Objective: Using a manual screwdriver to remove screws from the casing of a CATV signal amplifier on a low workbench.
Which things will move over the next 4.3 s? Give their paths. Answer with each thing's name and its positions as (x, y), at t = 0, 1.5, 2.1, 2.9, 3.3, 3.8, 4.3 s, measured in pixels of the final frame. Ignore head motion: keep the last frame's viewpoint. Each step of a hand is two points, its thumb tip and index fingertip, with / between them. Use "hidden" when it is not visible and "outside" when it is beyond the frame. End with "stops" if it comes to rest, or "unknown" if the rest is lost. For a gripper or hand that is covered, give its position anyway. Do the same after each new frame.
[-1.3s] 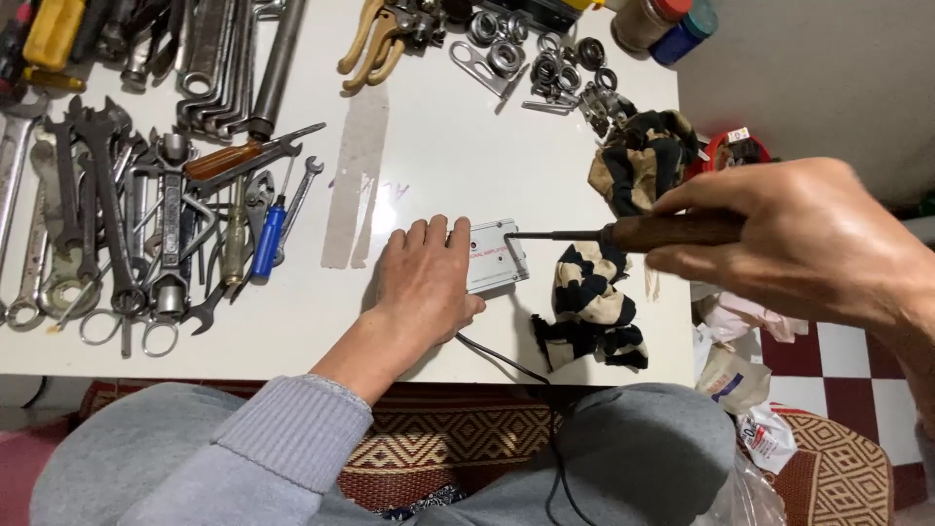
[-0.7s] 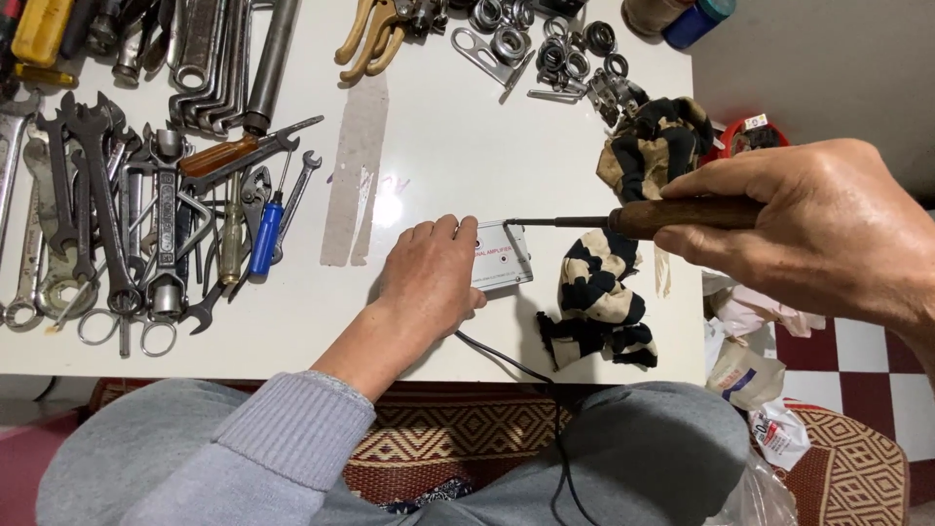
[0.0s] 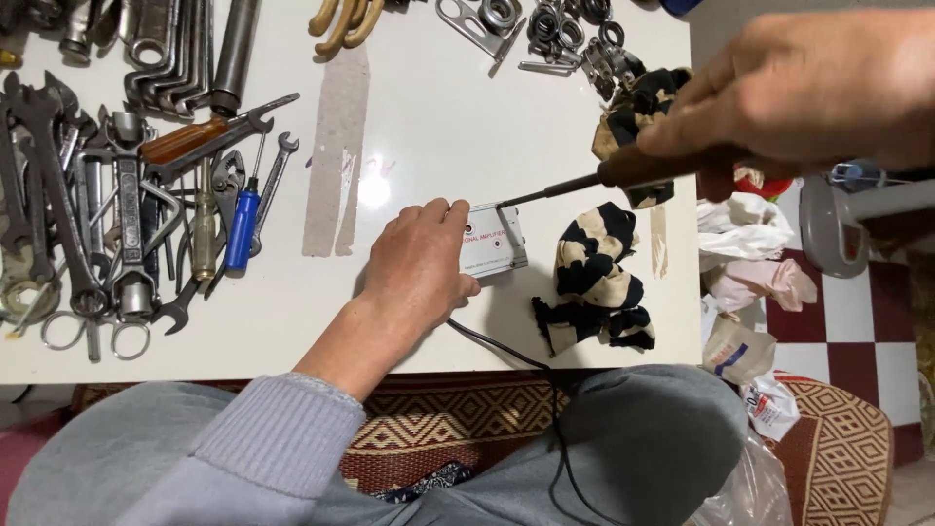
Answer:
wooden-handled screwdriver: (625, 168) (584, 130) (616, 147) (622, 160) (614, 153) (622, 156) (586, 184)
left hand: (473, 292)/(460, 232) (467, 282)/(462, 208) (464, 283)/(461, 233) (472, 290)/(458, 229) (469, 289)/(458, 230) (458, 295)/(434, 236) (455, 299)/(434, 234)
right hand: (641, 143)/(664, 181) (586, 82)/(605, 21) (647, 119)/(688, 31) (684, 159)/(668, 101) (708, 171)/(659, 89) (684, 167)/(665, 127) (637, 186)/(625, 140)

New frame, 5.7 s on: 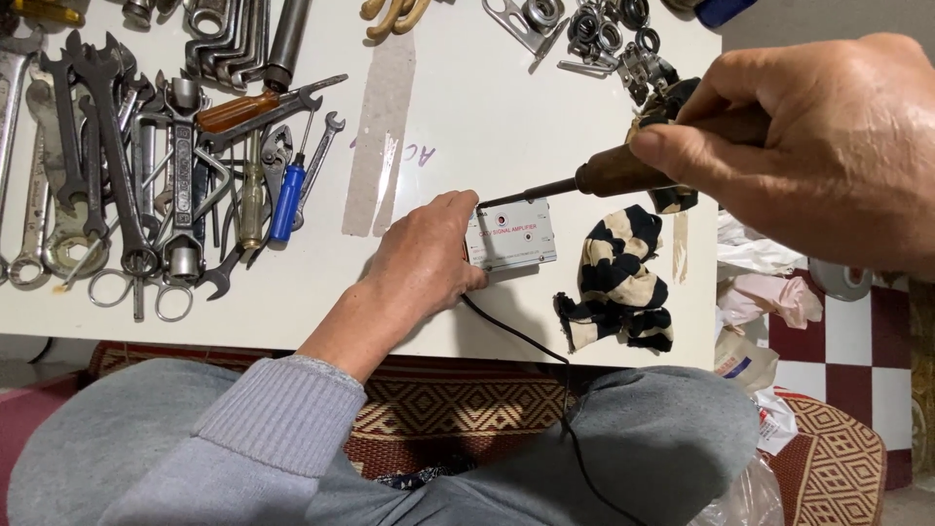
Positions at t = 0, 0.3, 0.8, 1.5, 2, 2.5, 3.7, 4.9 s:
wooden-handled screwdriver: (622, 169) (605, 167) (611, 154) (587, 130) (594, 147) (581, 139) (598, 138) (596, 152)
right hand: (646, 142)/(688, 133) (606, 172)/(656, 143) (644, 173)/(631, 125) (585, 107)/(598, 45) (635, 182)/(638, 103) (634, 157)/(602, 86) (639, 187)/(622, 50) (658, 183)/(610, 104)

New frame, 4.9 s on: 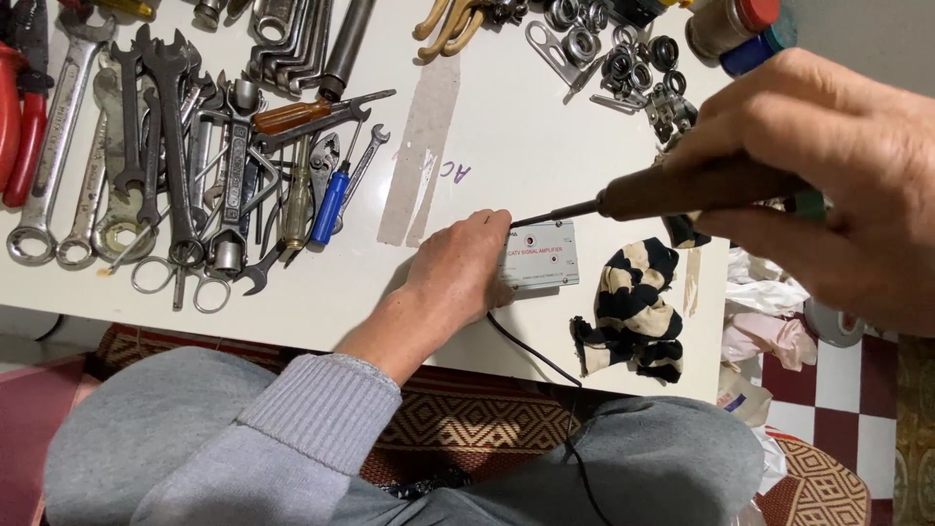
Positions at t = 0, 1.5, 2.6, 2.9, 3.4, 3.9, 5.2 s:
wooden-handled screwdriver: (650, 193) (648, 188) (694, 192) (700, 241) (694, 283) (694, 284) (663, 293)
right hand: (705, 227)/(670, 152) (691, 214)/(674, 150) (747, 207)/(741, 148) (748, 257)/(755, 204) (740, 302)/(747, 255) (742, 302)/(749, 255) (647, 352)/(647, 238)

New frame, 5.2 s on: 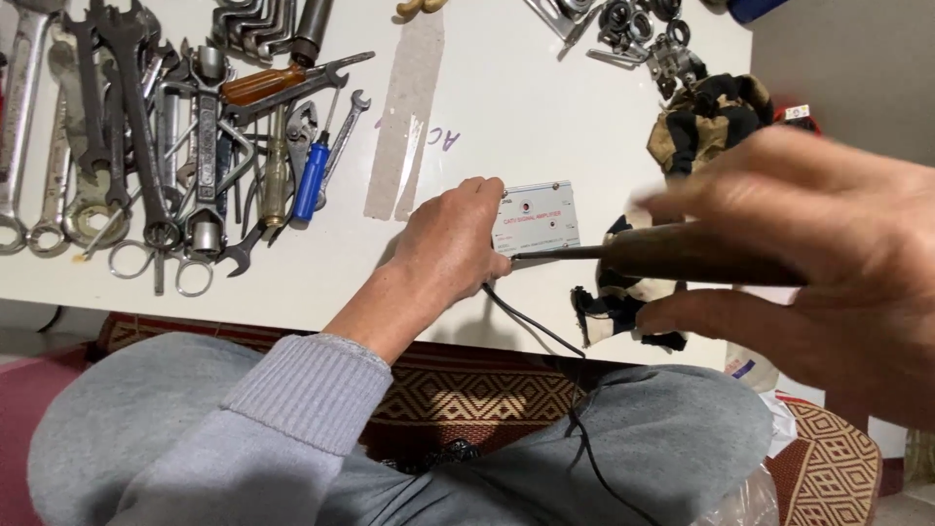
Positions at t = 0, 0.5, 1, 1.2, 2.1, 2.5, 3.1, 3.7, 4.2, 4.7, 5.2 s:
wooden-handled screwdriver: (657, 253) (652, 262) (662, 251) (661, 258) (666, 244) (664, 244) (676, 250) (668, 255) (670, 249) (671, 250) (675, 257)
right hand: (641, 317)/(639, 193) (664, 317)/(657, 221) (703, 252)/(716, 190) (714, 296)/(684, 232) (693, 317)/(722, 160) (691, 321)/(710, 165) (715, 266)/(737, 215) (727, 293)/(708, 247) (699, 342)/(709, 189) (735, 273)/(695, 215) (709, 331)/(705, 192)

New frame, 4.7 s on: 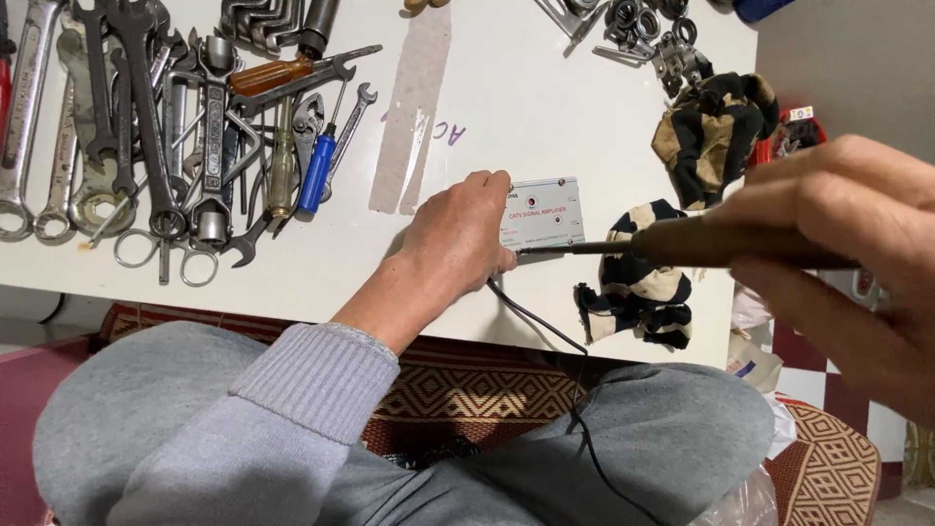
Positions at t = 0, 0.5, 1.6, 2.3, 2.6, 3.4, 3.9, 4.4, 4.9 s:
wooden-handled screwdriver: (682, 243) (685, 250) (764, 245) (757, 250) (757, 255) (749, 249) (743, 253) (747, 237) (726, 239)
left hand: (509, 265)/(496, 214) (508, 265)/(497, 214) (539, 281)/(534, 171) (531, 256)/(531, 193) (529, 254)/(530, 199) stops
right hand: (746, 266)/(707, 207) (719, 324)/(717, 185) (818, 264)/(833, 209) (805, 277)/(823, 220) (804, 284)/(817, 227) (776, 276)/(796, 225) (777, 296)/(739, 215) (771, 249)/(786, 194) (739, 253)/(727, 239)

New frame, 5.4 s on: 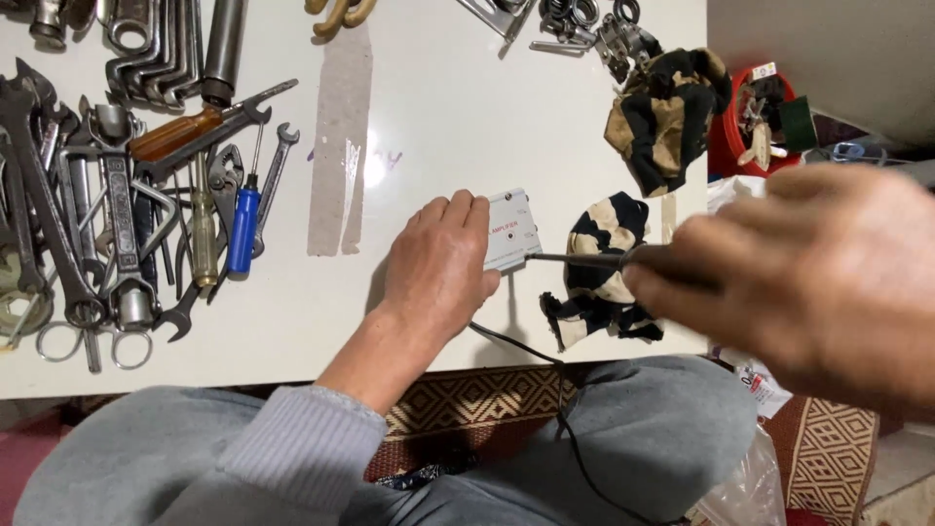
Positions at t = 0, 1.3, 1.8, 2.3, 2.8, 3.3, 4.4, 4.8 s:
wooden-handled screwdriver: (659, 264) (699, 259) (702, 255) (699, 258) (696, 248) (695, 258) (683, 263) (686, 265)
left hand: (486, 275)/(480, 217) (481, 279)/(472, 231) (481, 279)/(472, 234) (481, 278)/(473, 232) (481, 277)/(474, 233) (480, 277)/(473, 235) (480, 276)/(473, 231) (480, 275)/(474, 227)
right hand: (677, 280)/(633, 268) (708, 327)/(748, 184) (741, 269)/(728, 197) (745, 291)/(720, 215) (724, 255)/(743, 160) (727, 265)/(746, 195) (709, 287)/(723, 166) (719, 296)/(723, 179)

